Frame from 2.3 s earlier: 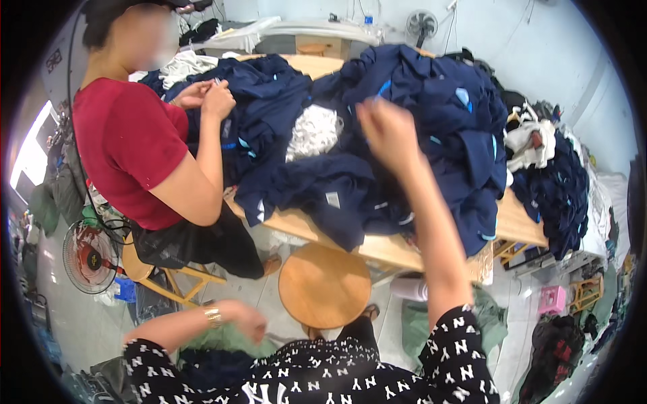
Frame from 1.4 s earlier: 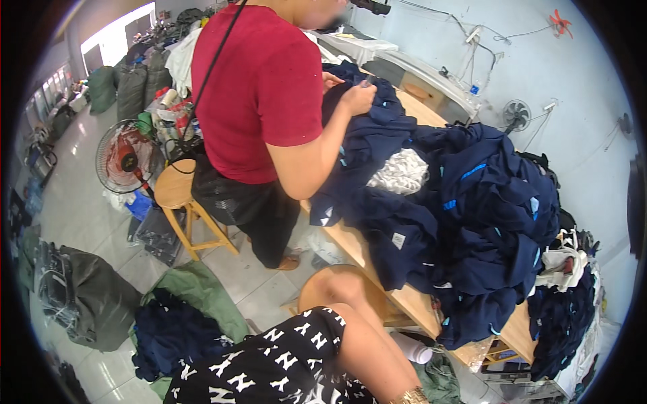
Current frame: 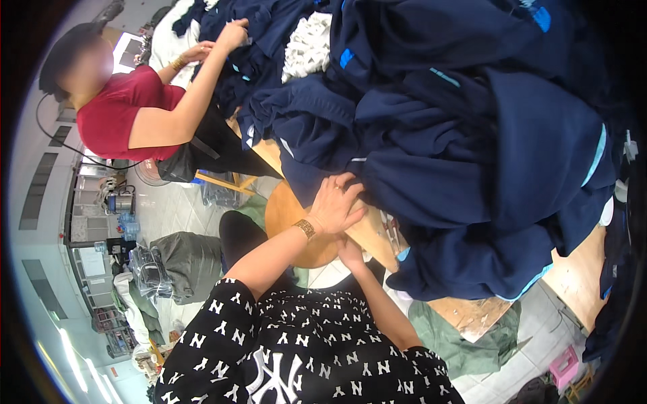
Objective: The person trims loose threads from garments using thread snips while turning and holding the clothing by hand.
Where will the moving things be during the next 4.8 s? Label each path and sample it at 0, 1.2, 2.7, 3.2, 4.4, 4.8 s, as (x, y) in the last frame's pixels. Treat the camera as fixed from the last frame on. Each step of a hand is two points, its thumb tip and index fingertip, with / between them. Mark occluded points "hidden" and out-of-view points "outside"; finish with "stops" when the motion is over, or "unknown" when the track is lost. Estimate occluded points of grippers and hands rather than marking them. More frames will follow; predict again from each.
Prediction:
red-handled thread snips: (390, 229) (390, 229) (390, 229) (390, 229) (390, 229) (404, 228)
left hand: (364, 211)/(356, 190) (374, 221)/(379, 200) (212, 35)/(245, 24) unknown
right hand: (335, 234)/(336, 229) (374, 267)/(373, 263) (431, 268)/(458, 284) (425, 254)/(450, 274) outside (398, 238)/(405, 239)

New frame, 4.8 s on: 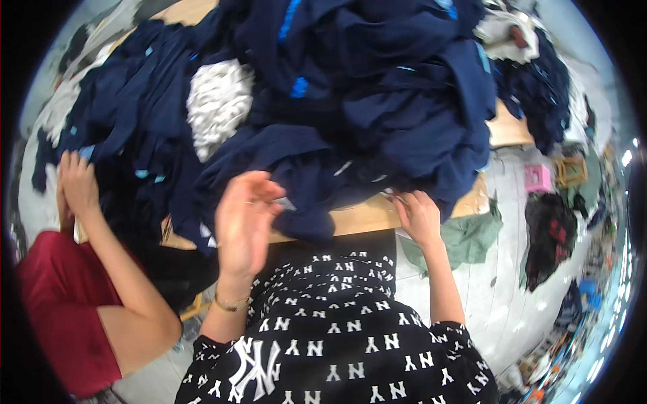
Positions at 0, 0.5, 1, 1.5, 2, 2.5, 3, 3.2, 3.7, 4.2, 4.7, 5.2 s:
red-handled thread snips: (391, 195) (391, 218) (326, 193) (325, 193) (324, 193) (329, 213) (318, 181) (316, 182) (315, 183) (317, 179) (316, 217) (315, 180)
navy shorts with waistband label: (283, 172) (255, 180) (253, 183) (256, 181) (254, 177) stops
left hand: (236, 189)/(263, 177) (264, 148)/(293, 148) (267, 187)/(298, 184) (283, 185)/(305, 201) (272, 184)/(305, 182) (277, 173)/(288, 176) (271, 179)/(294, 175) (272, 180)/(295, 177) (274, 181)/(296, 178) (273, 180)/(297, 174) (268, 172)/(292, 178) (259, 175)/(283, 167)
right hand: (398, 202)/(403, 198) (387, 224)/(392, 210) (304, 196)/(310, 179) (311, 226)/(311, 223) (297, 195)/(300, 172) (311, 231)/(312, 207) (309, 191)/(322, 180) (309, 193)/(321, 182) (308, 194)/(320, 182) (310, 189)/(320, 183) (308, 210)/(301, 195) (301, 194)/(312, 172)

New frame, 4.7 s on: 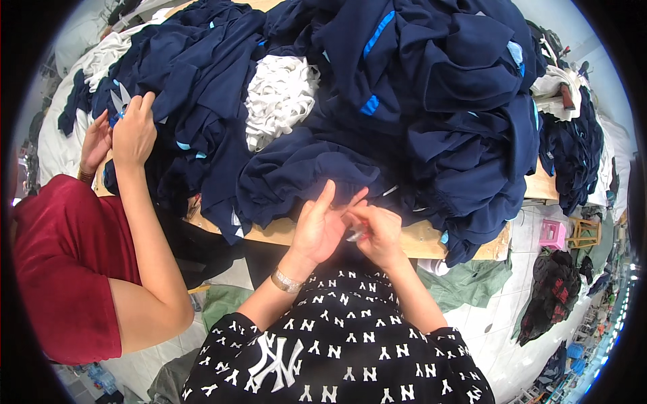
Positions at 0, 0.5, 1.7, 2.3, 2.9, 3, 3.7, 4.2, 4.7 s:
red-handled thread snips: (357, 233) (366, 199) (374, 199) (359, 246) (368, 227) (375, 222) (368, 204) (362, 203) (357, 203)
left hand: (326, 180)/(347, 192) (314, 181)/(339, 178) (318, 185)/(347, 184) (322, 186)/(340, 187) (332, 191)/(345, 200) (331, 191)/(343, 201) (325, 189)/(340, 191) (334, 193)/(339, 193) (332, 194)/(340, 200)
right hand: (352, 225)/(351, 210) (352, 209)/(367, 190) (358, 204)/(369, 185) (348, 229)/(353, 222) (354, 207)/(356, 198) (355, 208)/(359, 201) (363, 212)/(373, 203) (354, 212)/(370, 205) (350, 211)/(365, 204)

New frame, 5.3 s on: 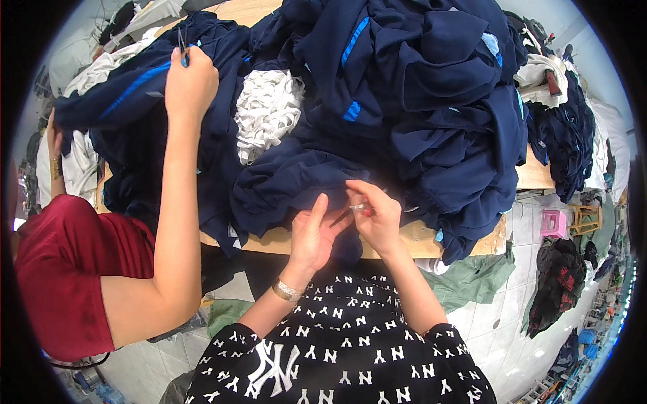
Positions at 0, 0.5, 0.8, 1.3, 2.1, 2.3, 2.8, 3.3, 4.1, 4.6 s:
red-handled thread snips: (362, 207) (345, 223) (342, 228) (365, 220) (356, 200) (357, 200) (356, 203) (372, 204) (360, 223) (394, 190)
left hand: (319, 197)/(338, 196) (327, 192)/(325, 187) (328, 194)/(327, 191) (328, 191)/(336, 186) (322, 187)/(330, 182) (321, 187)/(329, 180) (313, 183)/(331, 184) (313, 184)/(334, 188) (295, 184)/(345, 179) (332, 210)/(322, 191)
right hand: (353, 196)/(350, 183) (348, 210)/(344, 195) (351, 211)/(347, 197) (352, 203)/(354, 193) (345, 209)/(364, 209) (344, 208)/(363, 208) (346, 209)/(364, 210) (342, 205)/(361, 205) (338, 212)/(356, 189) (371, 187)/(368, 187)

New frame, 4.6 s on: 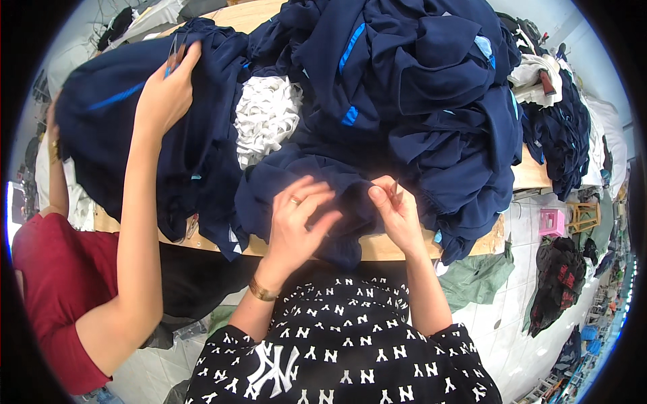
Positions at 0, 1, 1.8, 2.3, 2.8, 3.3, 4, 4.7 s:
red-handled thread snips: (394, 193) (378, 180) (365, 184) (552, 203) hidden hidden (571, 261) (403, 201)
left hand: (334, 213)/(324, 194) (340, 229)/(325, 186) (332, 198)/(322, 175) (130, 185)/(138, 162) (217, 148)/(213, 156) (197, 123)/(194, 131) (175, 152)/(183, 161) (334, 219)/(329, 204)
right hand: (371, 190)/(369, 190) (357, 185)/(354, 188) (349, 185)/(346, 188) (542, 205)/(530, 190) (599, 322)/(607, 305) (594, 329)/(606, 303) (574, 255)/(572, 218) (372, 203)/(374, 210)

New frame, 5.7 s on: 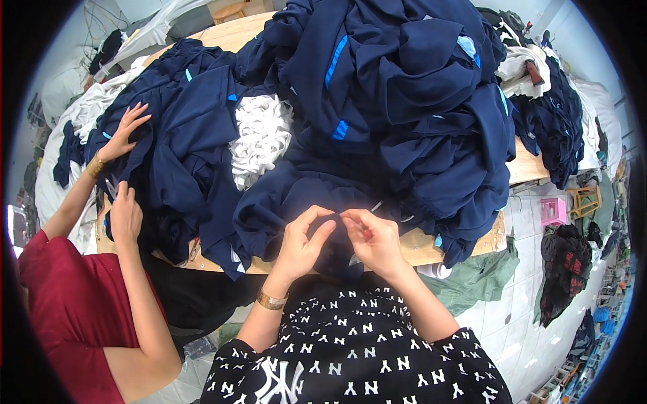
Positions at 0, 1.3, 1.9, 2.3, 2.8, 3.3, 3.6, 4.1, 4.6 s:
red-handled thread snips: (364, 224) (351, 227) (350, 230) (365, 212) (371, 211) (368, 214) (379, 213) (380, 214) (356, 230)
left hand: (332, 225)/(332, 220) (328, 226)/(336, 225) (329, 229)/(335, 227) (322, 224)/(330, 222) (330, 227)/(329, 226) (338, 229)/(331, 227) (331, 224)/(328, 220) (339, 239)/(335, 216) (334, 245)/(334, 215)
right hand: (348, 223)/(347, 214) (346, 236)/(359, 228) (348, 238)/(359, 227) (347, 229)/(359, 222) (348, 223)/(363, 220) (348, 229)/(362, 220) (351, 232)/(369, 221) (368, 217)/(375, 216) (354, 241)/(365, 229)

